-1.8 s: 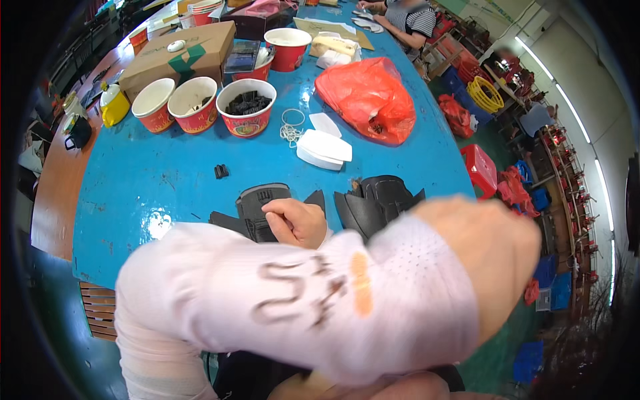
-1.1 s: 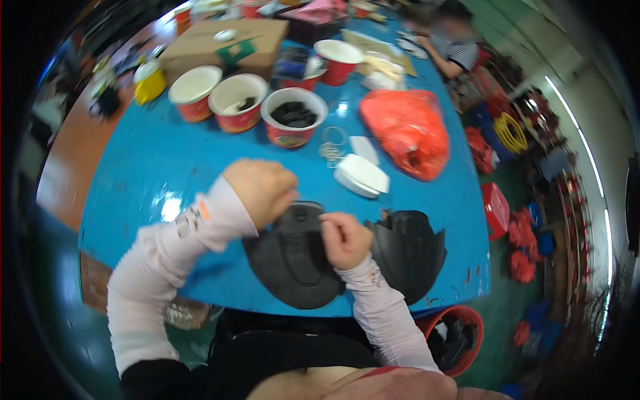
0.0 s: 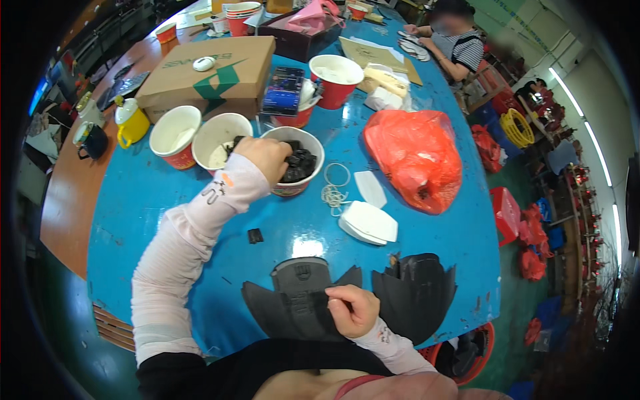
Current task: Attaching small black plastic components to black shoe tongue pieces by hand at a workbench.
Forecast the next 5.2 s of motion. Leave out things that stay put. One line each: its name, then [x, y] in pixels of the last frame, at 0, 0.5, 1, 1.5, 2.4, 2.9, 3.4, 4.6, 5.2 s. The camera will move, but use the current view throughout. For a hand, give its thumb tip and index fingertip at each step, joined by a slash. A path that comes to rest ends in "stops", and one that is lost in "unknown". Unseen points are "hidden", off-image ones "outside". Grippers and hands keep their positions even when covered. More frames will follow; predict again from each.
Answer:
bunch of small black plastic strips: hidden hidden hidden hidden [300, 310] [290, 357] [295, 367] [306, 317] [289, 323]
left hand: [282, 166]/[283, 158] [278, 157]/[282, 152] [277, 161]/[280, 160] [282, 154]/[295, 145] [313, 314]/[315, 304] [301, 361]/[302, 352] [304, 367]/[306, 364] [310, 322]/[309, 314] [299, 324]/[297, 320]
right hand: [330, 298]/[329, 290] [324, 305]/[322, 298] [322, 306]/[319, 298] [321, 308]/[319, 300] [318, 308]/[326, 295] [307, 355]/[314, 346] [312, 361]/[324, 355] [330, 308]/[342, 298] [310, 321]/[321, 310]

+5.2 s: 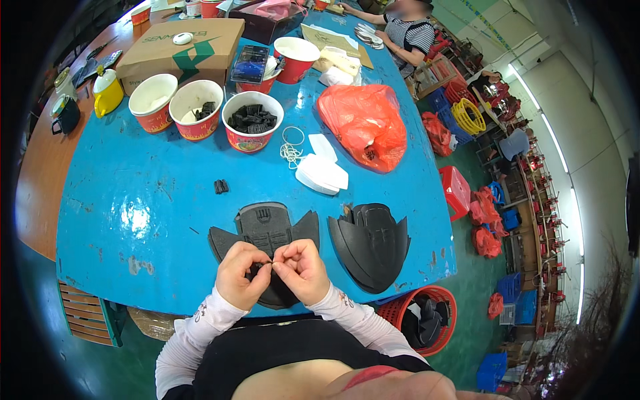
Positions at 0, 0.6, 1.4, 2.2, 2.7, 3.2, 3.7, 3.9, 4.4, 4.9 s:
bunch of small black plastic strips: [257, 268] [243, 240] [248, 244] [247, 247] [240, 247] [243, 248] [241, 249] [242, 249] [242, 251] [255, 257]
left hand: [266, 268]/[264, 263] [250, 245]/[248, 231] [247, 253]/[251, 245] [247, 255]/[251, 239] [248, 258]/[241, 239] [250, 259]/[249, 239] [249, 259]/[245, 242] [253, 260]/[246, 243] [253, 262]/[249, 246] [266, 259]/[265, 245]
right hand: [277, 266]/[286, 254] [272, 233]/[268, 217] [265, 247]/[265, 238] [262, 250]/[257, 239] [260, 253]/[263, 246] [260, 251]/[263, 241] [260, 255]/[261, 242] [259, 256]/[260, 242] [260, 256]/[263, 244] [271, 258]/[280, 248]

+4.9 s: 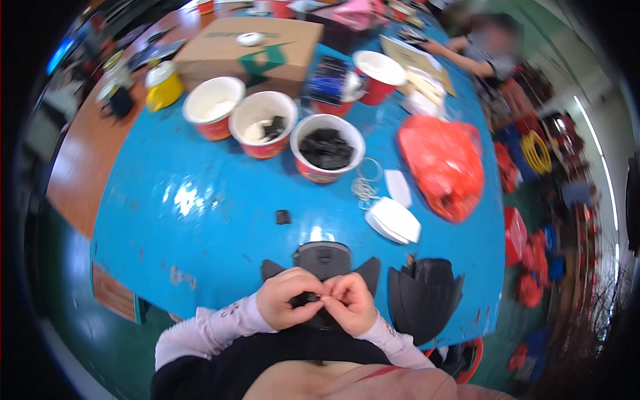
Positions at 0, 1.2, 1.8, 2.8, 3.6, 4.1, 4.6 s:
right hand: [323, 300]/[335, 293] [329, 297]/[342, 292] [333, 292]/[345, 288] [348, 285]/[354, 283] [353, 285]/[353, 282] [348, 295]/[342, 291] [363, 287]/[354, 280]

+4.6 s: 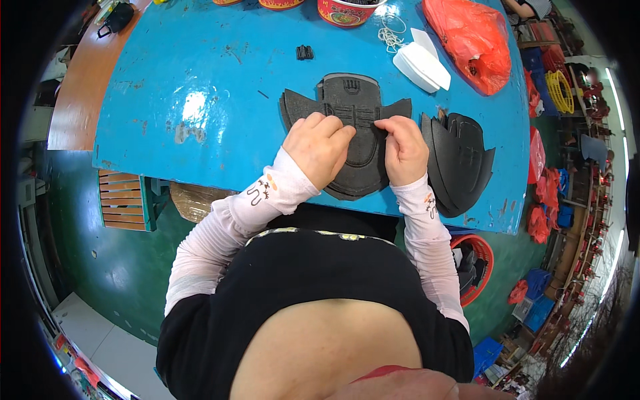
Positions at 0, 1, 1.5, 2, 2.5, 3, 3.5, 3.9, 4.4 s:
left hand: [342, 143]/[352, 132] [338, 163]/[344, 148] [348, 167]/[352, 152] [345, 163]/[353, 156] [325, 165]/[332, 153] [317, 157]/[330, 150] [323, 142]/[337, 129] [317, 150]/[331, 137] [325, 144]/[340, 128]
right hand: [393, 135]/[384, 123] [350, 164]/[356, 153] [358, 166]/[363, 157] [355, 159]/[368, 154] [367, 162]/[383, 160] [393, 170]/[399, 167] [382, 113]/[387, 109] [364, 130]/[368, 126] [357, 131]/[359, 130]

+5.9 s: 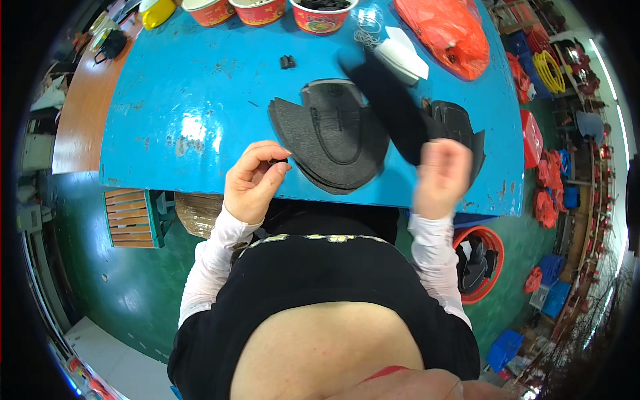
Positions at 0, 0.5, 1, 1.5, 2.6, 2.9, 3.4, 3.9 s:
black winged shoe upper piece: [390, 105] [444, 144] stops
bunch of small black plastic strips: [277, 161] [359, 158] [336, 173] hidden hidden hidden [331, 139] [322, 147]
left hand: [281, 170]/[283, 154] [353, 163]/[360, 143] [335, 183]/[342, 167] [323, 154]/[326, 137] [344, 145]/[346, 129] [335, 148]/[340, 133] [334, 147]/[333, 138] [331, 152]/[333, 139]
right hand: [433, 144]/[433, 144] [443, 180]/[458, 172] [346, 179]/[354, 164] [368, 138]/[377, 134] [369, 130]/[363, 123] [361, 139]/[356, 131] [345, 149]/[349, 141] [333, 150]/[342, 137]

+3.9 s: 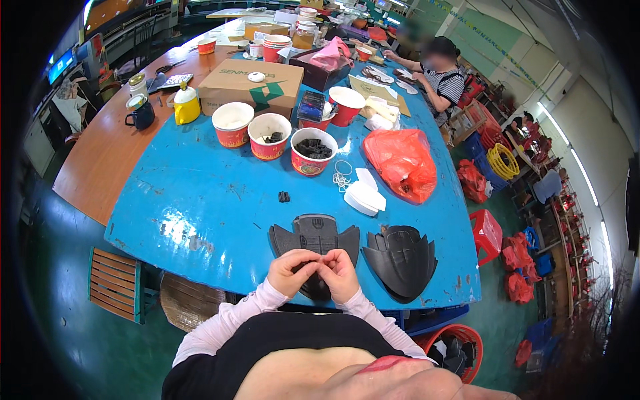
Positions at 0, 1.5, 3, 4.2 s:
bunch of small black plastic strips: [308, 264] [306, 269] hidden [245, 223]
left hand: [315, 268]/[318, 258] [313, 277]/[310, 261] [302, 268]/[312, 253] [242, 228]/[247, 213]
right hand: [316, 267]/[323, 258] [319, 276]/[331, 272] [336, 250]/[330, 245] [360, 228]/[357, 222]

